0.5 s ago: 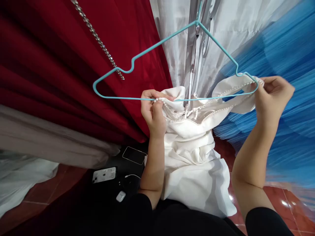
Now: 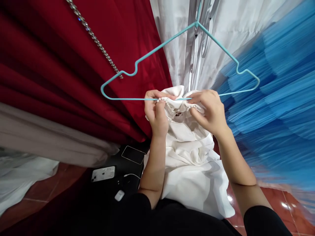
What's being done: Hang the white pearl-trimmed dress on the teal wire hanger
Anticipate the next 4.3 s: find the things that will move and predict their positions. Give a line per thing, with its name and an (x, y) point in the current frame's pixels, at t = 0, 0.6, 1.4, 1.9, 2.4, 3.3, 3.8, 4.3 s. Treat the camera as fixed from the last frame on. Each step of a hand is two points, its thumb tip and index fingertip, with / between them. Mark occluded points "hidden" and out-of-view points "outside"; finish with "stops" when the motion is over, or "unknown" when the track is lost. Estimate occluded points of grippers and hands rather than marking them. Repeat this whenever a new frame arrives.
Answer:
teal wire hanger: (182, 99) (190, 98) (190, 98) (192, 98) (190, 102) (186, 102) (181, 100) (183, 97)
left hand: (161, 96)/(162, 97) (104, 97)/(102, 88) (164, 77)/(172, 80) (168, 95)/(167, 101) (164, 96)/(158, 106) (162, 97)/(168, 103) (149, 82)/(145, 74) unknown
right hand: (189, 108)/(188, 107) (195, 105)/(195, 107) (194, 106)/(194, 108) (191, 112)/(190, 111) (283, 78)/(288, 85) (187, 107)/(183, 98) (189, 105)/(182, 100) (190, 106)/(184, 98)

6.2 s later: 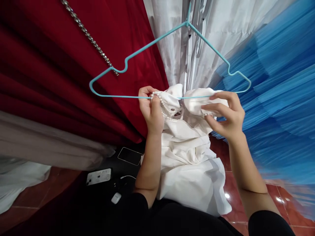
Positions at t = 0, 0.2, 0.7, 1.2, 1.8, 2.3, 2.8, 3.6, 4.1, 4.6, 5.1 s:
teal wire hanger: (182, 98) (181, 99) (187, 99) (188, 99) (188, 98) (187, 101) (186, 101) (177, 102) stops
white pearl-trimmed dress: (188, 147) (187, 149) (185, 148) (185, 149) (183, 149) (185, 147) (187, 147) (182, 147) (179, 148) stops
left hand: (157, 94)/(154, 92) (161, 96)/(157, 95) (118, 103)/(108, 99) (100, 81)/(95, 71) (176, 105)/(179, 108) (160, 93)/(163, 105) (158, 91)/(158, 103) (162, 97)/(168, 99) (145, 85)/(134, 78) (115, 94)/(103, 89) (171, 98)/(170, 101)
right hand: (207, 112)/(203, 105) (194, 107)/(187, 97) (204, 105)/(191, 98) (206, 104)/(192, 99) (203, 106)/(192, 98) (246, 105)/(248, 101) (278, 82)/(283, 70) (185, 108)/(180, 100) (190, 108)/(181, 101) (192, 107)/(180, 101) (212, 101)/(204, 93)

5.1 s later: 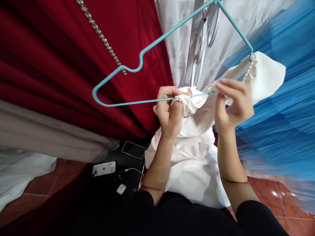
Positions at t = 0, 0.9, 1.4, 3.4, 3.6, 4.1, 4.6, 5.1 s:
teal wire hanger: (190, 96) (187, 93) (197, 93) (194, 94) (191, 93) (184, 92) (188, 92) (191, 94)
white pearl-trimmed dress: (190, 144) (194, 144) (191, 145) (195, 143) (193, 143) (187, 142) (189, 143) (196, 142)
left hand: (183, 91)/(181, 93) (168, 83)/(163, 89) (175, 101)/(168, 93) (163, 81)/(167, 103) (164, 79)/(167, 101) (159, 98)/(158, 96) (101, 77)/(103, 70) (174, 91)/(177, 95)
right hand: (225, 94)/(218, 86) (251, 113)/(252, 108) (211, 97)/(203, 90) (275, 53)/(288, 33) (217, 88)/(216, 75) (193, 100)/(184, 92) (200, 100)/(190, 92) (209, 100)/(201, 90)

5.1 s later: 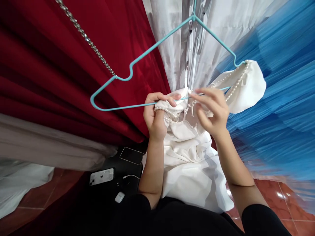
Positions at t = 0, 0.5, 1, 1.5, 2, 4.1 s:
teal wire hanger: (182, 99) (179, 96) (185, 97) (188, 98) (189, 98) (176, 97)
white pearl-trimmed dress: (188, 146) (187, 144) (188, 148) (182, 149) (183, 148) (180, 147)
left hand: (164, 97)/(168, 100) (156, 95)/(159, 97) (165, 96)/(167, 97) (95, 78)/(87, 82) (174, 97)/(183, 109) unknown
right hand: (201, 104)/(192, 94) (252, 79)/(244, 77) (196, 104)/(187, 95) (201, 102)/(190, 96) (200, 103)/(190, 98) (185, 104)/(177, 98)

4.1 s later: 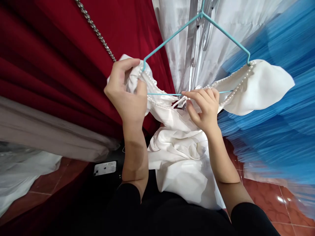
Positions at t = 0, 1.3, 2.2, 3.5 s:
teal wire hanger: (180, 94) (183, 95) (188, 95) (192, 95)
right hand: (189, 101)/(181, 95) (249, 71)/(241, 63) (197, 100)/(190, 93) (200, 99)/(194, 94)

